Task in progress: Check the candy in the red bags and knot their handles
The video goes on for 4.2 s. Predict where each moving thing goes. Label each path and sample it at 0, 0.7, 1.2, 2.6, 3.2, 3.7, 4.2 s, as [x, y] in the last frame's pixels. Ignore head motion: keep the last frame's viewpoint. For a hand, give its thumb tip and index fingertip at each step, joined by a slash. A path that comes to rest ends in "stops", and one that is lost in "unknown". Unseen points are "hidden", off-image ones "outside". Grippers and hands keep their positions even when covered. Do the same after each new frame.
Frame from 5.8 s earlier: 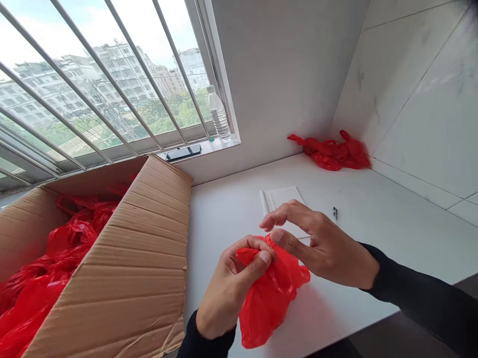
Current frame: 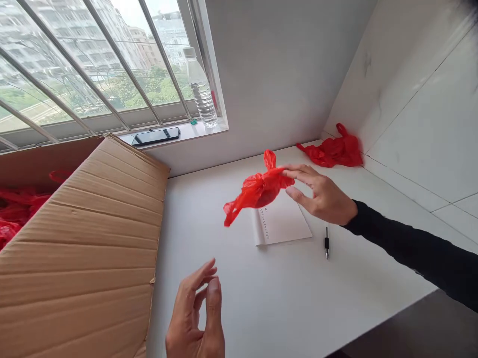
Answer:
red plastic bag of candy: [261, 189] [260, 281] [257, 286] [273, 291] [270, 284] [269, 285] [259, 296]
left hand: [217, 283]/[211, 264] [237, 301]/[239, 297] [239, 313]/[242, 303] [263, 317]/[270, 306] [240, 304]/[242, 306] [226, 318]/[215, 290] [226, 320]/[218, 312]
right hand: [290, 190]/[278, 175] [290, 276]/[293, 277] [287, 279]/[289, 285] [282, 308]/[274, 283] [299, 280]/[298, 286] [313, 280]/[306, 266] [291, 354]/[274, 357]

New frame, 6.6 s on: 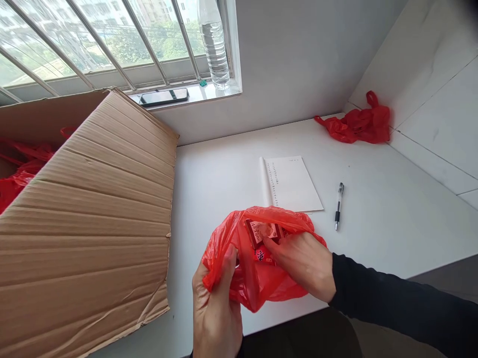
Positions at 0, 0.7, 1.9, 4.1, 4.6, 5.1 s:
red plastic bag of candy: [260, 259] [258, 259] [264, 253] [263, 248] [262, 251] [267, 252]
left hand: [241, 255]/[236, 254] [227, 251]/[230, 263] [239, 243]/[238, 256] [247, 247]/[239, 249] [244, 246]/[241, 248] [239, 247]/[237, 248]

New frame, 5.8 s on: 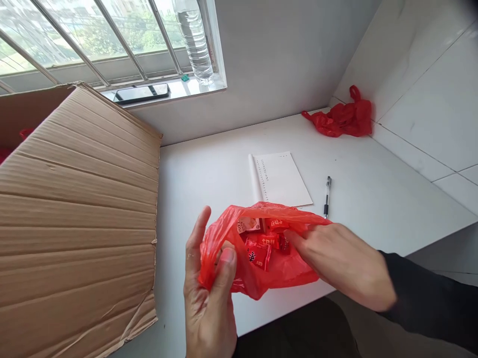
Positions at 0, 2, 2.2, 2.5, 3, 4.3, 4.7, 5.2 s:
red plastic bag of candy: [261, 249] [302, 314] [295, 301] [291, 313] [277, 293] [253, 286] [262, 275] [245, 257]
right hand: [323, 247]/[304, 251] [302, 285]/[300, 303] [321, 264]/[337, 281] unknown

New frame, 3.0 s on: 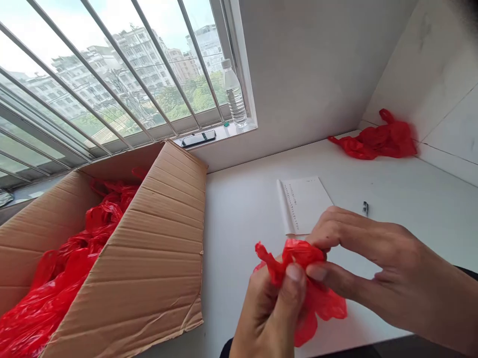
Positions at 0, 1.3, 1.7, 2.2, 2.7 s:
red plastic bag of candy: [306, 288] [288, 291] [296, 284] [280, 271] [289, 273]
left hand: [283, 258]/[295, 257] [269, 265]/[277, 250] [272, 278]/[276, 246] [292, 295]/[290, 261] [293, 287]/[294, 257]
right hand: [312, 280]/[306, 270] [293, 274]/[285, 262] [300, 245]/[304, 254] [304, 278]/[302, 277] [301, 278]/[295, 274]

